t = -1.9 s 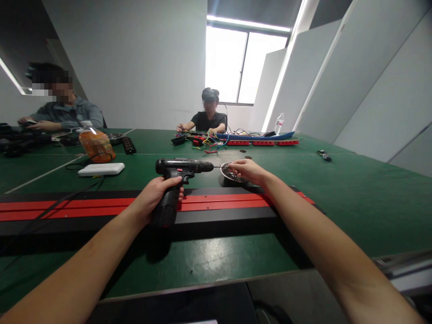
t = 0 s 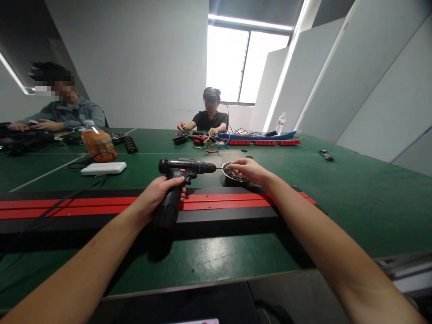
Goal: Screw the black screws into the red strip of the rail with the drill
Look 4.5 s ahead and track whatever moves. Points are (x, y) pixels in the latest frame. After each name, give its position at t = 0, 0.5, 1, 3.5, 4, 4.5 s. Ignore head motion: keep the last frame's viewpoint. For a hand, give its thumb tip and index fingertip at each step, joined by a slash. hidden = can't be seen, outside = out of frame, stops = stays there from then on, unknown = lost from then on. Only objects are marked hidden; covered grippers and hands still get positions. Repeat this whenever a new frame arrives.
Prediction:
black cordless drill: (178, 177) (178, 177) (178, 175) (267, 140) (191, 173) (180, 173)
small black screw: (227, 167) (226, 167) (227, 166) (265, 196) hidden hidden
left hand: (186, 180)/(185, 184) (185, 180)/(184, 184) (187, 179)/(185, 183) (256, 156)/(251, 144) (198, 178)/(196, 185) (189, 178)/(189, 182)
right hand: (229, 166)/(229, 168) (229, 167)/(229, 168) (229, 165)/(231, 171) (258, 177)/(261, 181) (249, 171)/(247, 170) (242, 182)/(235, 181)

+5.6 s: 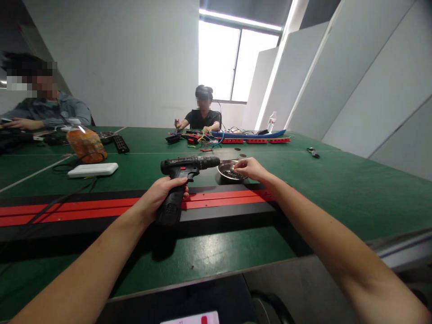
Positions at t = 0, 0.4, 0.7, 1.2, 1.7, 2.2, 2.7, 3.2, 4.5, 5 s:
black cordless drill: (180, 176) (179, 175) (180, 175) (181, 175) (182, 175) (181, 175) (181, 175) (181, 171) (283, 139) (289, 140)
small black screw: (234, 167) (238, 161) (238, 162) (235, 163) (236, 164) (236, 163) (235, 164) (231, 165) (252, 202) (253, 203)
left hand: (189, 180)/(188, 185) (189, 181)/(188, 185) (189, 182)/(186, 184) (190, 182)/(187, 184) (191, 183)/(187, 185) (191, 182)/(187, 185) (190, 183)/(187, 185) (191, 182)/(186, 189) (268, 146)/(262, 133) (270, 146)/(264, 135)
right hand: (232, 171)/(234, 171) (239, 160)/(239, 168) (239, 159)/(240, 169) (237, 162)/(237, 171) (237, 162)/(239, 172) (239, 161)/(238, 170) (237, 164)/(240, 172) (239, 162)/(240, 167) (236, 165)/(235, 167) (236, 165)/(236, 167)

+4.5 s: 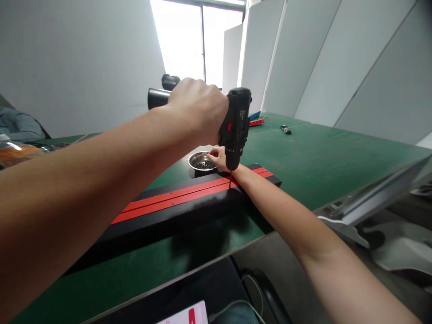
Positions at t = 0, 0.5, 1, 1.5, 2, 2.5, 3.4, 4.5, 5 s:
black cordless drill: (234, 120) (238, 121) (189, 151) (150, 176) (145, 177) stops
small black screw: hidden hidden hidden hidden (209, 162) (204, 155) stops
right hand: (208, 155)/(208, 157) (207, 156)/(208, 158) (207, 164)/(215, 161) (207, 169)/(211, 166) (206, 164)/(212, 166) (204, 155)/(207, 158) stops

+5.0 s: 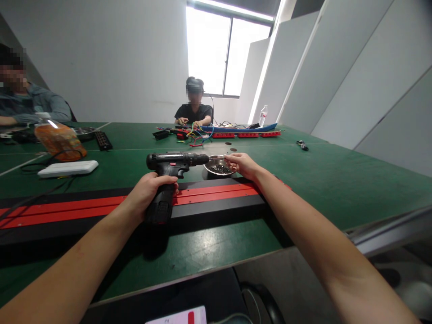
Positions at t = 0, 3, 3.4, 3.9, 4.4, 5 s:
black cordless drill: (169, 170) (253, 127) (216, 146) (165, 169) stops
small black screw: (222, 158) (244, 187) (246, 185) hidden hidden hidden
left hand: (179, 179)/(175, 180) (236, 142)/(238, 125) (211, 165)/(208, 161) (177, 178)/(176, 183) stops
right hand: (224, 157)/(225, 160) (232, 153)/(232, 154) (229, 159)/(230, 163) (222, 169)/(223, 169) (217, 175)/(219, 171) (220, 168)/(223, 172)

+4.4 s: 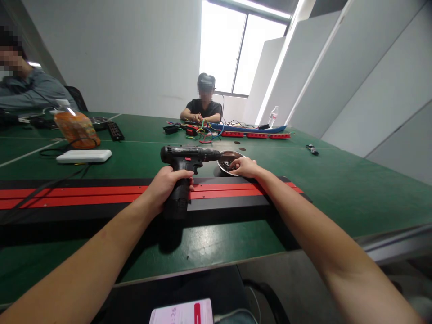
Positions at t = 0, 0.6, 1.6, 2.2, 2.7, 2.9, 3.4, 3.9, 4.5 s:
right hand: (228, 173)/(230, 169) (231, 166)/(233, 170) (236, 155)/(235, 161) stops

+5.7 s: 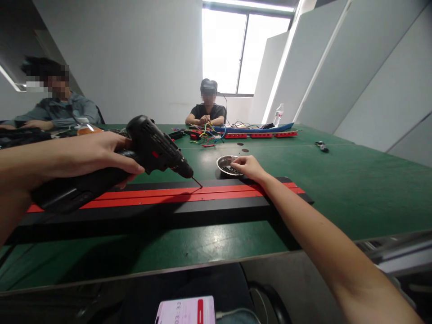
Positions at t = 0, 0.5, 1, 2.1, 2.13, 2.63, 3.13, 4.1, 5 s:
black cordless drill: (147, 153) (172, 142) (195, 131) (199, 131) (199, 131) (198, 131) (198, 130) (192, 135) (149, 144)
right hand: (231, 164)/(232, 168) (231, 165)/(231, 167) (235, 163)/(236, 166) (239, 169)/(239, 168) (239, 170)/(239, 168) (238, 170)/(239, 169) (238, 170)/(240, 169) (234, 171)/(237, 169) (235, 168)/(238, 170)

